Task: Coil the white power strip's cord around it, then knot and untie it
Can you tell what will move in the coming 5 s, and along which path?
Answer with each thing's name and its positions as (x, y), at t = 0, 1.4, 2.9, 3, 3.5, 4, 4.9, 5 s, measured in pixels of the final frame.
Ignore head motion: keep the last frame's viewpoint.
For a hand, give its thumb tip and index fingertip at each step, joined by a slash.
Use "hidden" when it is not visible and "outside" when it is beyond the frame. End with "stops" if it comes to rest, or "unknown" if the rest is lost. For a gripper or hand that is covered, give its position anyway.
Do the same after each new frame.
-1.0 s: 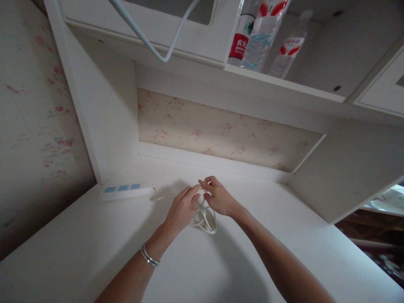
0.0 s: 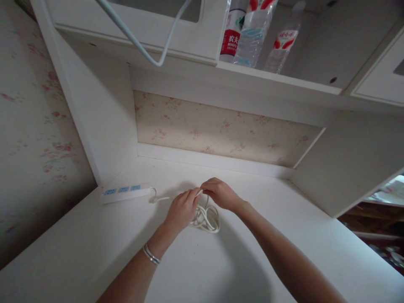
white power strip: (125, 194) (125, 194) (131, 199) (137, 201) (144, 201) stops
white power cord with plug: (206, 217) (208, 238) (227, 221) (215, 232) (201, 222) (200, 224) (202, 219) (204, 217)
left hand: (198, 198)/(201, 190) (203, 198)/(209, 199) (191, 186)/(192, 197) (194, 185)/(199, 193) (209, 203)/(210, 203) (204, 203)/(210, 190) (201, 200)/(203, 185) (201, 199)/(202, 187)
right hand: (204, 192)/(199, 192) (212, 215)/(206, 203) (235, 202)/(234, 207) (221, 202)/(221, 209) (203, 191)/(205, 195) (208, 193)/(205, 197) (209, 204)/(207, 190) (211, 203)/(207, 190)

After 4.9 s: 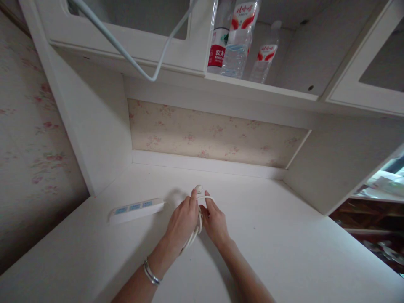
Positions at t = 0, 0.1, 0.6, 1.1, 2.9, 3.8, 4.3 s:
white power strip: (136, 210) (136, 210) (136, 210) (136, 210) (132, 182) (129, 176) (127, 179)
white power cord with plug: (198, 223) (199, 221) (197, 221) (201, 220) (194, 178) (186, 173) (187, 175)
left hand: (196, 204)/(198, 189) (196, 204)/(197, 191) (200, 208)/(203, 212) (196, 203)/(197, 209) (128, 190)/(130, 181) (127, 182)/(129, 177) (194, 215)/(192, 217)
right hand: (204, 208)/(202, 194) (206, 207)/(201, 194) (202, 213)/(197, 210) (219, 213)/(218, 222) (205, 175)/(207, 183) (199, 171)/(200, 175) (178, 234)/(174, 231)

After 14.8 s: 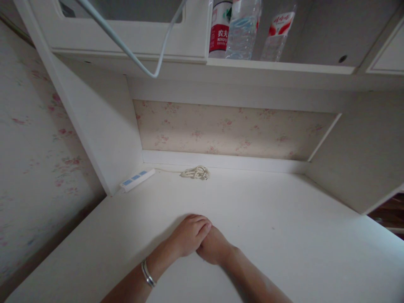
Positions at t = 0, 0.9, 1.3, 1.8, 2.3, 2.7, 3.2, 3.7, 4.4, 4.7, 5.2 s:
left hand: (210, 224)/(215, 227) (210, 224)/(215, 227) (209, 224)/(214, 226) (210, 224)/(214, 226) (209, 224)/(215, 227) (209, 224)/(214, 227) (209, 224)/(215, 227) (209, 224)/(215, 227) (209, 223)/(215, 227) (207, 218)/(213, 222) (204, 221)/(207, 214)
right hand: (195, 241)/(187, 228) (194, 241)/(187, 227) (195, 240)/(187, 227) (195, 240)/(188, 227) (195, 240)/(187, 228) (195, 240)/(187, 227) (195, 240)/(187, 227) (195, 240)/(187, 227) (195, 240)/(187, 226) (198, 237)/(188, 231) (211, 170)/(211, 166)

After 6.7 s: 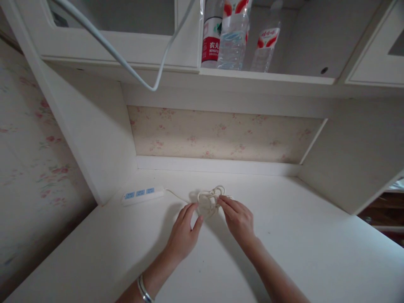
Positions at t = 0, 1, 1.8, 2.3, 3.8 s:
white power cord with plug: (210, 201) (190, 203) (194, 204) (191, 205) (199, 208)
left hand: (200, 217)/(199, 204) (190, 210)/(192, 210) (193, 213)/(192, 211) (197, 217)/(190, 225) (201, 221)/(201, 226)
right hand: (224, 207)/(216, 200) (203, 221)/(196, 204) (206, 223)/(199, 211) (207, 221)/(201, 210) (215, 209)/(213, 217)

